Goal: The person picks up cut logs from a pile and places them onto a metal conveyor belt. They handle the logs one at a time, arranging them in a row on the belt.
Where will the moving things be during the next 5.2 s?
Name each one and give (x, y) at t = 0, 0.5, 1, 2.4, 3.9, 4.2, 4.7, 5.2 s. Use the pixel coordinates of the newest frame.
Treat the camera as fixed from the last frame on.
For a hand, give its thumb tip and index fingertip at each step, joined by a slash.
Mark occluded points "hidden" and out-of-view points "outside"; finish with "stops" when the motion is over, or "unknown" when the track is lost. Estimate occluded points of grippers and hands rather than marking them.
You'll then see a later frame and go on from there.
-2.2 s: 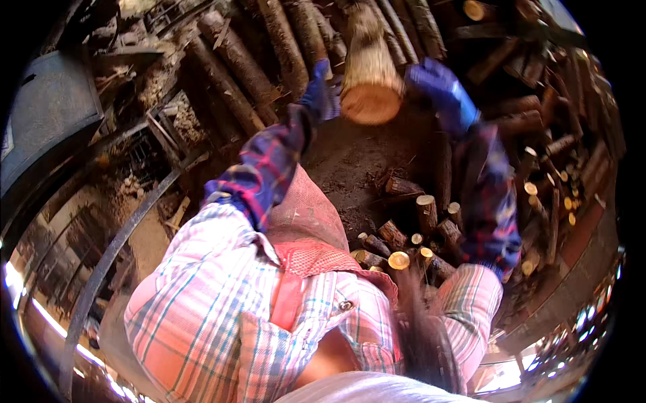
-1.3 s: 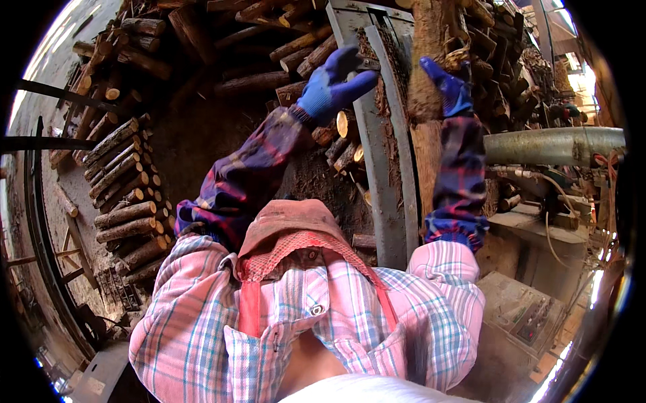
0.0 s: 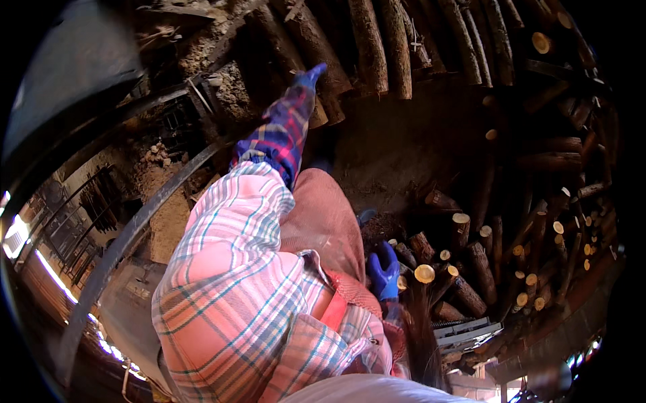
thick reddish-brown log: (319, 48) (320, 49) (450, 276) (442, 370) (442, 370) (442, 370) hidden hidden
brown bark-covered log: (368, 45) (368, 45) (368, 45) (368, 45) (473, 290) (455, 385) (440, 356) hidden
left hand: (324, 73)/(316, 76) (327, 54)/(320, 57) (417, 275)/(418, 263) (348, 110)/(339, 119) (467, 319)/(475, 304) (453, 364)/(468, 352) (400, 229)/(397, 202) (386, 85)/(376, 92)
right hand: (373, 260)/(385, 248) (381, 250)/(390, 242) (435, 272)/(439, 247) (418, 272)/(428, 266) (448, 320)/(456, 304) (456, 376)/(462, 377) (439, 347)/(439, 349) (406, 279)/(406, 275)

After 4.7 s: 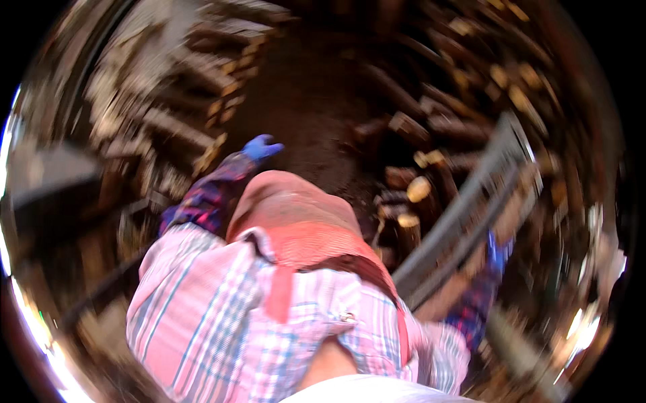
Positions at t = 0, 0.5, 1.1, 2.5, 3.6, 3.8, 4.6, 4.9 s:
slender brown log: (197, 74) (197, 74) (217, 81) (513, 199) hidden hidden (467, 263) (467, 263)
pale grooved log: (177, 129) (177, 129) (177, 129) (177, 129) (190, 138) (223, 130) (504, 183) (540, 183)
left hand: (280, 146)/(270, 138) (225, 97)/(224, 106) (215, 81)/(225, 82) (242, 165)/(239, 171) (188, 137)/(195, 140) (218, 134)/(226, 137) (393, 173)/(394, 160) (286, 144)/(282, 147)
right hand: (495, 224)/(502, 229) (326, 173)/(329, 173) (298, 124)/(301, 125) (499, 198)/(521, 201) (258, 169)/(270, 161) (240, 153)/(258, 141) (467, 214)/(484, 212) (518, 202)/(536, 209)

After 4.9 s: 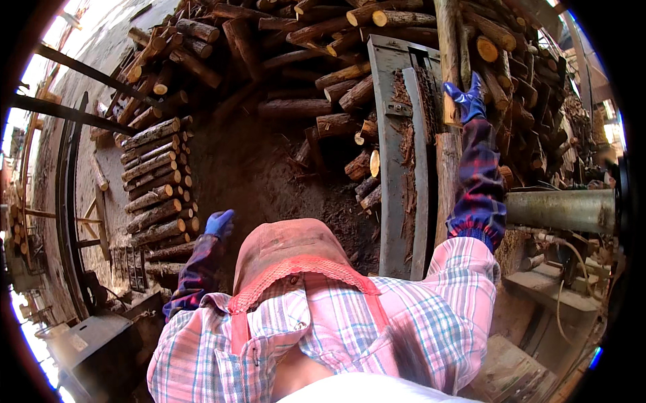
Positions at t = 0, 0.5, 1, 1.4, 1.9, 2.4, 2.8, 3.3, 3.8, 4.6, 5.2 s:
pale grooved log: (451, 55) (446, 116) (487, 129) (487, 129) (487, 129) (487, 129) (487, 129) (487, 129) hidden hidden hidden
thick tan log: (157, 233) (157, 233) (157, 233) (165, 295) (112, 323) (198, 244) (473, 69) (489, 50) (500, 66) (497, 91) (493, 114)
reddish partly stripped log: (172, 252) (172, 252) (172, 252) (172, 252) (172, 252) (172, 252) (172, 252) (172, 252) (172, 252) (182, 242) (192, 182)
left hand: (232, 211)/(231, 216) (228, 254)/(232, 263) (212, 271)/(215, 278) (213, 261)/(209, 289) (157, 311)/(168, 296) (251, 257)/(272, 250) (339, 163)/(328, 156) (335, 173)/(315, 171) (264, 241)/(270, 251) (210, 234)/(215, 245) (242, 220)/(253, 217)
right hand: (442, 90)/(467, 78) (403, 101)/(420, 87) (300, 255)/(299, 235) (345, 264)/(350, 247) (246, 261)/(249, 257) (258, 224)/(243, 245) (449, 101)/(425, 93) (490, 70)/(502, 60) (493, 64)/(503, 58) (321, 227)/(333, 220) (230, 228)/(245, 201)

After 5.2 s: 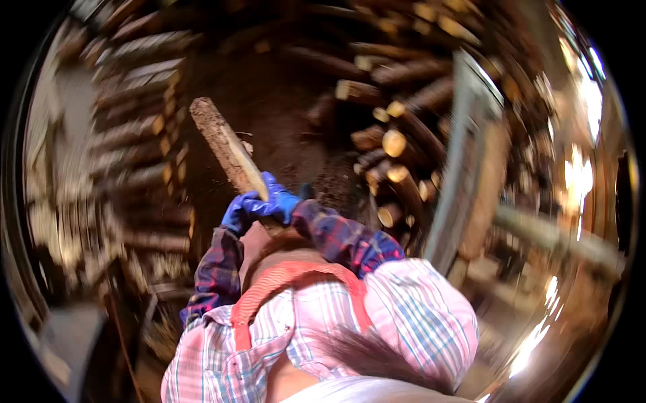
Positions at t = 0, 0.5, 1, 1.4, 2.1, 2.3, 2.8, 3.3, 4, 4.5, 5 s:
reddish partly stripped log: (232, 159) (544, 194) (511, 131) (452, 254) (452, 254) (452, 254) (452, 254) (452, 254) hidden hidden hidden
slim knotty brown log: (153, 242) (153, 242) (153, 242) (153, 242) (157, 231) (149, 236) (205, 183) (465, 133) (501, 140) hidden hidden
knobby flaky-barked log: hidden hidden hidden hidden (161, 235) (161, 235) (161, 235) (161, 235) (161, 235) (161, 235) (207, 222)
left hand: (253, 195)/(263, 192) (432, 152)/(426, 147) (259, 191)/(258, 188) (210, 243)/(218, 248) (170, 220)/(166, 235) (157, 233)/(161, 227) (218, 187)/(232, 180) (431, 149)/(424, 128) (245, 211)/(243, 220) (212, 232)/(214, 240) (198, 230)/(195, 225)
right hand: (249, 207)/(262, 178) (470, 149)/(476, 135) (478, 138)/(496, 128) (405, 129)/(425, 108) (284, 227)/(290, 218) (247, 223)/(252, 216) (251, 229)/(248, 206) (438, 175)/(442, 148) (482, 142)/(496, 133) (394, 186)/(395, 171) (388, 224)/(380, 206)

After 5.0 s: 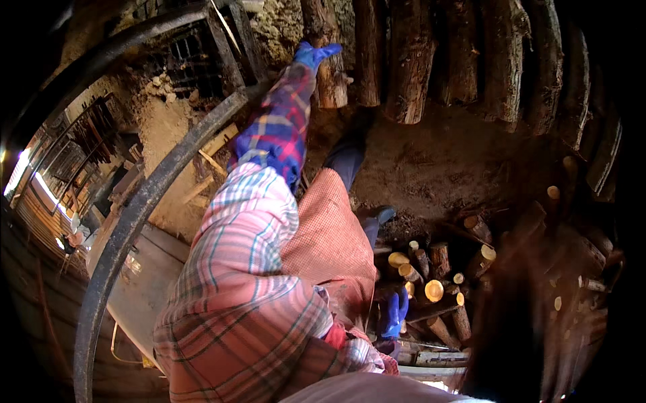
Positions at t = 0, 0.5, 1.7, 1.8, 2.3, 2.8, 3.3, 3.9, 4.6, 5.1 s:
knobby flaky-barked log: (325, 50) (402, 103) (464, 357) (462, 359) (400, 371) (400, 371) (400, 371) (400, 371) (400, 371) hidden
thick grey-brown log: (460, 50) (460, 50) (460, 50) (460, 50) (460, 50) (501, 70) (566, 101) outside outside (457, 387)
left hand: (326, 51)/(329, 43) (415, 162)/(416, 160) (449, 271)/(443, 267) (444, 256)/(430, 250) (398, 137)/(384, 141) (480, 74)/(440, 56) (492, 50)/(486, 67) (488, 286)/(473, 287) outside/(447, 399) (482, 258)/(484, 240)
right hand: (388, 298)/(403, 287) (397, 211)/(425, 179) (445, 350)/(447, 354) (441, 352)/(443, 355) (450, 342)/(451, 340) (398, 301)/(410, 296) (445, 251)/(450, 239) (479, 321)/(485, 302) (437, 393)/(439, 390) (445, 361)/(448, 368)

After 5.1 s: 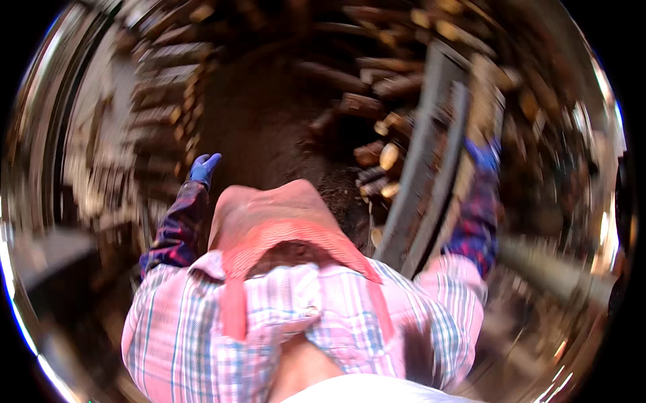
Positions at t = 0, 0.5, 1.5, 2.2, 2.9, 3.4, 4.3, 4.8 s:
thick grey-brown log: (485, 111) (487, 158) hidden hidden (580, 259) (580, 259) hidden hidden
thick dark brown log: (151, 178) (151, 178) (245, 196) (280, 236) (587, 200) (574, 190) hidden hidden
thin rough brown log: (149, 193) (149, 193) (149, 193) hidden hidden hidden (242, 194) (271, 219)
left hand: (221, 156)/(217, 156) (192, 237)/(195, 245) (228, 214)/(241, 204) (266, 233)/(269, 223) (558, 192)/(547, 178) (426, 212)/(419, 218) (285, 204)/(287, 215) (291, 229)/(297, 219)
right hand: (467, 149)/(492, 140) (447, 142)/(463, 133) (408, 256)/(406, 245) (299, 235)/(295, 228) (587, 217)/(588, 200) (562, 205)/(572, 196) (495, 252)/(488, 247) (506, 259)/(500, 253)

